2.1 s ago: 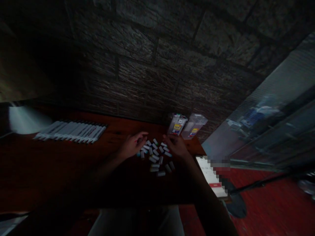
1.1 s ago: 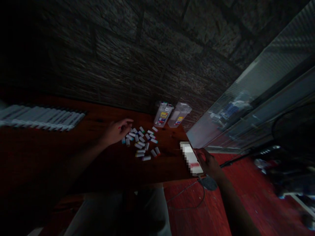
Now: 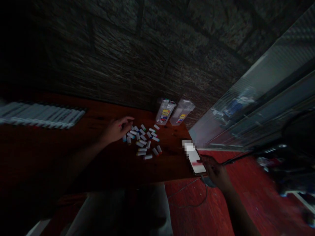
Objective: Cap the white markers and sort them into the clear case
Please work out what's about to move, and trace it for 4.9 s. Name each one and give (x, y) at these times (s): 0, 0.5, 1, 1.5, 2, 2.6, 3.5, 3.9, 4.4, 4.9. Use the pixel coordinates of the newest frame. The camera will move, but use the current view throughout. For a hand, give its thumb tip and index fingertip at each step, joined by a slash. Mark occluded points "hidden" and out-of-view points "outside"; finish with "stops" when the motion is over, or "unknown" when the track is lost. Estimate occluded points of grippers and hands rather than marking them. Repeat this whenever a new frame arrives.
white dual-tip marker: (78, 118) (78, 118) (78, 118) (78, 118) (78, 118) (122, 117) (123, 115) (125, 116) stops
left hand: (132, 124)/(134, 120) (132, 124)/(134, 120) (131, 123)/(133, 119) (117, 119)/(114, 112) (97, 118)/(101, 113) (122, 117)/(122, 112) (124, 116)/(122, 111) (123, 114)/(124, 111) (125, 113)/(122, 113) (127, 115)/(124, 114)
right hand: (204, 161)/(199, 160) (198, 158)/(198, 153) (188, 153)/(192, 146) (189, 155)/(197, 141) unknown

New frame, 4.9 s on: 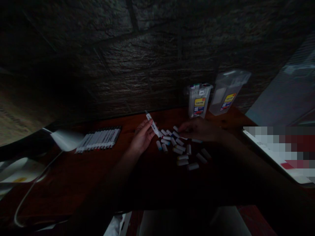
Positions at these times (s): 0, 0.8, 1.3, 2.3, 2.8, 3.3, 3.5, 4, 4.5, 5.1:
white dual-tip marker: (153, 125) (153, 122) (159, 125) (153, 119) (169, 133) (147, 125) (133, 125) (132, 131) (133, 131) (138, 128)
white marker cap with blue end: (184, 137) (174, 136) (170, 130) (174, 133) (176, 134) (151, 120) (131, 120) (120, 125) (120, 124) (130, 120)
left hand: (153, 121)/(151, 121) (152, 123)/(151, 116) (158, 125)/(160, 121) (170, 134)/(176, 125) (169, 136)/(175, 126) (155, 125)/(155, 123) (123, 114)/(136, 127) (111, 117)/(125, 132) (113, 116)/(126, 132) (123, 115)/(136, 121)
right hand: (180, 136)/(178, 136) (172, 133)/(169, 129) (173, 135)/(170, 127) (171, 131)/(167, 131) (171, 124)/(176, 128) (174, 120)/(175, 125) (174, 123)/(176, 131) (174, 137)/(165, 134) (178, 132)/(171, 129) (178, 129)/(173, 129)

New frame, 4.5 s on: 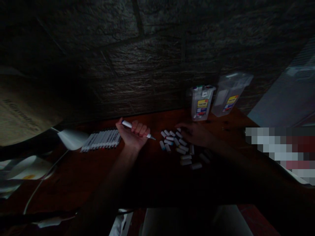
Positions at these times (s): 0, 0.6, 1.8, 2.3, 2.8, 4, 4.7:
white dual-tip marker: (138, 130) (143, 128) (145, 134) (144, 134) (146, 132) (165, 128) (185, 118)
white marker cap with blue end: (127, 124) (136, 120) (138, 124) (135, 126) (138, 124) (158, 119) (159, 123)
left hand: (119, 117)/(131, 132) (128, 116)/(141, 121) (133, 117)/(139, 132) (130, 119)/(139, 128) (131, 118)/(144, 125) (158, 119)/(162, 119) (161, 123)/(157, 120)
right hand: (181, 132)/(174, 130) (181, 129)/(177, 130) (182, 125)/(178, 125) (182, 124)/(178, 124) (183, 124)/(179, 124) (172, 136)/(172, 130) (181, 119)/(181, 116)

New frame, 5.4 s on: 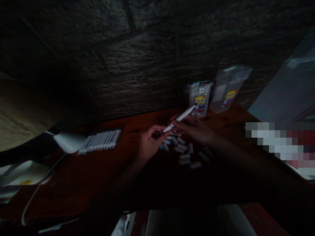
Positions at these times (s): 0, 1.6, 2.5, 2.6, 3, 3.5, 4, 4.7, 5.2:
white dual-tip marker: (181, 117) (184, 111) (146, 124) (151, 122) (158, 126) (164, 129) (162, 126) (163, 130) (157, 130)
white marker cap with blue end: (167, 129) hidden (150, 138) hidden hidden hidden hidden hidden hidden
white marker cap with blue end: hidden hidden hidden hidden hidden (179, 117) (175, 116) (170, 127) (165, 130)
left hand: (170, 134)/(167, 130) (163, 126)/(165, 131) (149, 118)/(153, 123) (155, 121)/(156, 126) (161, 125)/(163, 126) (167, 130)/(167, 127) (166, 129)/(166, 127) (166, 132)/(166, 127) (166, 131)/(161, 131)
right hand: (172, 122)/(171, 121) (183, 106)/(183, 119) (177, 131)/(170, 124) (176, 132)/(169, 127) (178, 135)/(172, 132) (180, 113)/(181, 103) (179, 115)/(178, 110) (174, 125)/(172, 122) (170, 134)/(168, 128)

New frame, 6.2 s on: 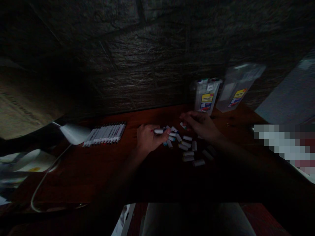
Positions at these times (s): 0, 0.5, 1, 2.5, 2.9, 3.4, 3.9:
white dual-tip marker: (155, 131) (156, 120) (172, 119) (177, 123) (166, 116) (177, 116) (185, 109)
white marker cap with blue end: hidden hidden (160, 123) (164, 129) (157, 111) (173, 101) (180, 124)
white marker cap with blue end: (160, 131) (162, 117) (186, 114) (191, 116) (175, 121) (182, 131) (190, 91)
left hand: (170, 128)/(159, 138) (161, 123)/(161, 117) (167, 124)/(166, 120) (173, 128)/(173, 123) (167, 121)/(161, 110) (167, 121)/(169, 124) (164, 120)/(166, 124)
right hand: (181, 114)/(180, 118) (179, 118)/(178, 120) (184, 115)/(182, 113) (190, 109)/(188, 109) (176, 127)/(173, 122) (178, 122)/(175, 120) (186, 114)/(195, 88)

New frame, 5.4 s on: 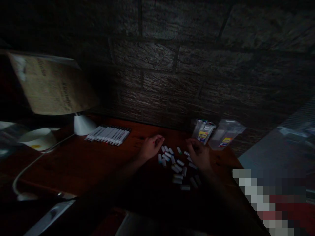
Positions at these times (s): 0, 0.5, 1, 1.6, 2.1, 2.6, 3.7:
white dual-tip marker: (125, 137) (125, 137) (145, 134) (156, 141) (155, 137) (159, 138) (161, 147)
left hand: (164, 139)/(164, 140) (145, 134)/(139, 129) (144, 137)/(145, 131) (156, 143)/(157, 142) (157, 133)/(158, 132) (159, 136)/(160, 133) (165, 149)/(163, 141)
right hand: (188, 141)/(186, 141) (189, 139)/(187, 144) (185, 141)/(183, 146) (172, 150)/(169, 150) (174, 151)/(170, 151) (172, 151)/(170, 150) (176, 149)/(174, 143)

